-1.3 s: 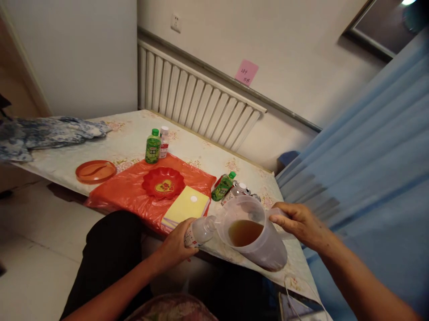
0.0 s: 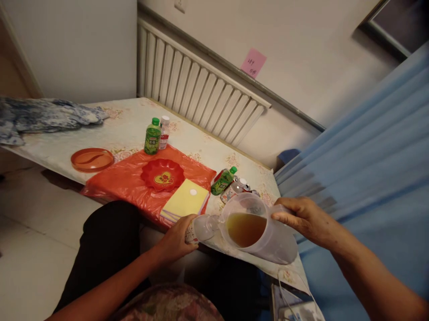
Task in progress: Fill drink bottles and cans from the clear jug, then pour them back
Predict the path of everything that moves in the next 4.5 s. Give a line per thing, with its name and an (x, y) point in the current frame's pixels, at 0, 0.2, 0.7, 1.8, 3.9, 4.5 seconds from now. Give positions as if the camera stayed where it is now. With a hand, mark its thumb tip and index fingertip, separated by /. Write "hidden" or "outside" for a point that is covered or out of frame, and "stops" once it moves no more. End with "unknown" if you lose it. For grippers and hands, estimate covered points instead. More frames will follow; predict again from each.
clear plastic jug: (258, 229) (258, 229) (256, 228) (254, 229) (168, 158) (168, 158)
clear bottle with white and yellow label: (201, 228) (201, 229) (200, 229) (199, 230) (173, 223) (171, 213)
left hand: (192, 244)/(198, 217) (192, 243)/(198, 217) (192, 244)/(198, 217) (191, 245)/(198, 219) (174, 237)/(174, 213) (175, 224)/(173, 204)
right hand: (270, 213)/(280, 223) (269, 213)/(280, 223) (267, 213)/(280, 223) (263, 214)/(274, 222) (188, 154)/(187, 162) (194, 175)/(191, 176)

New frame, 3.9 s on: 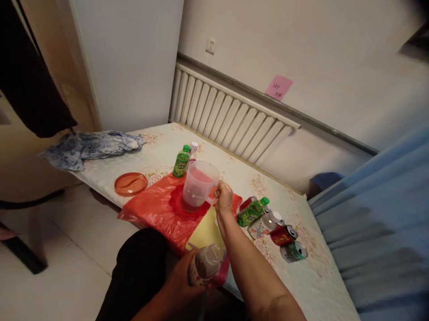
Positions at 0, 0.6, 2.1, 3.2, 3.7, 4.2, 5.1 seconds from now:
clear bottle with white and yellow label: (204, 266) (203, 252) (290, 250) (283, 243) (281, 242) stops
left hand: (206, 285)/(205, 251) (208, 269)/(204, 240) (218, 232)/(218, 233) (214, 233)/(216, 232) stops
right hand: (219, 183)/(219, 191) (227, 208)/(223, 207) (284, 249)/(293, 241) (271, 244)/(281, 246) (270, 244)/(283, 245) (271, 245)/(280, 241) (295, 249)/(303, 249)

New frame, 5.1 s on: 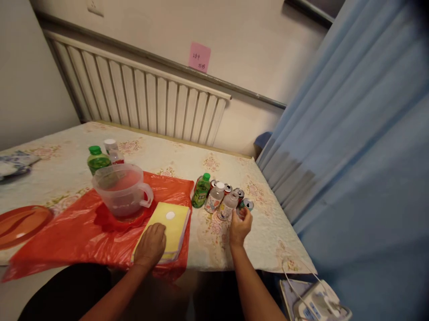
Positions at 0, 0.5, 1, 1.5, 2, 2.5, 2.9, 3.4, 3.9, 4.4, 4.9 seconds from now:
right hand: (237, 210)/(244, 206) (224, 191)/(214, 184) (220, 191)/(215, 185) (216, 191)/(215, 185) (217, 190)/(216, 185) (222, 188)/(223, 176) (233, 199)/(230, 190) (233, 198)/(230, 193) (232, 196)/(229, 190) (235, 198)/(236, 185) (226, 217)/(227, 210)

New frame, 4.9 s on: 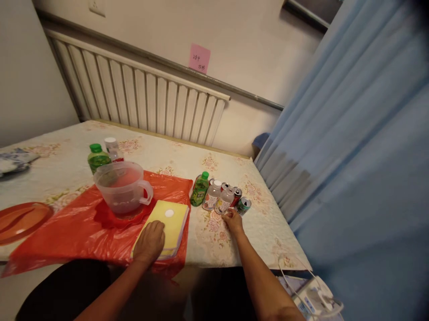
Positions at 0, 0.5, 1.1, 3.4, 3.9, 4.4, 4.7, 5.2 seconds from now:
green tea bottle: (99, 159) (99, 159) (99, 159) hidden (85, 164) (63, 185) (40, 204) (102, 248)
green bottle cap: (95, 147) (95, 147) (95, 147) hidden (80, 149) (39, 163) outside (77, 207)

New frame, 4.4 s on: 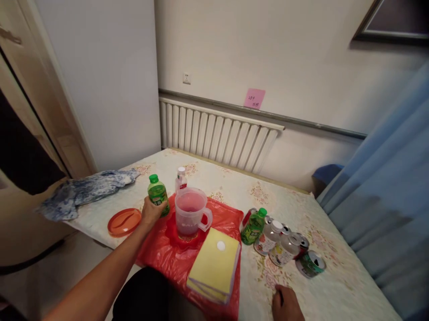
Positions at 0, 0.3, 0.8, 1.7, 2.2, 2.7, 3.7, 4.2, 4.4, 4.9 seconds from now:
green tea bottle: (160, 199) (151, 214) (189, 271) outside (215, 319) (208, 311) (220, 313) stops
white bottle cap: (221, 246) (221, 246) (221, 246) (221, 246) (221, 246) (223, 246) (305, 232) (298, 232) stops
green bottle cap: (153, 183) (137, 193) (179, 227) (242, 287) (229, 279) (221, 271) (229, 270) stops
right hand: (277, 292)/(275, 288) (278, 294)/(276, 288) (277, 290)/(274, 284) (233, 288)/(229, 280) (228, 255)/(229, 240) (223, 254)/(220, 241) (308, 237)/(305, 228) (301, 238)/(298, 229) stops

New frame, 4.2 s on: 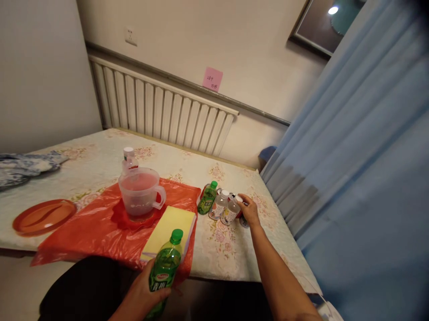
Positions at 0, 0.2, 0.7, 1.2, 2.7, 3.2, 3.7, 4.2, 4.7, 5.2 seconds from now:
clear plastic jug: (140, 193) (140, 193) (140, 193) (140, 193) (140, 193) (140, 193) (140, 193) (140, 193) (137, 194) (158, 185)
green tea bottle: (165, 267) (166, 266) (166, 267) (165, 268) (164, 270) (167, 271) (149, 276) (131, 270) (124, 273) (131, 271)
green bottle cap: (177, 235) (177, 235) (178, 235) (177, 236) (177, 236) (183, 237) (184, 223) (170, 232) stops
left hand: (166, 285)/(165, 258) (166, 284)/(166, 258) (166, 285)/(165, 258) (166, 286)/(164, 257) (164, 288)/(164, 260) (165, 291)/(168, 259) (152, 292)/(151, 261) (134, 282)/(133, 255) (127, 286)/(129, 258) (134, 283)/(134, 252)
right hand: (239, 201)/(238, 195) (239, 201)/(237, 196) (238, 202)/(237, 196) (238, 202)/(237, 195) (241, 199)/(242, 190) (176, 248)/(176, 234) (181, 230)/(177, 221) (164, 206)/(167, 201) (151, 185)/(154, 196) (176, 172)/(182, 185)

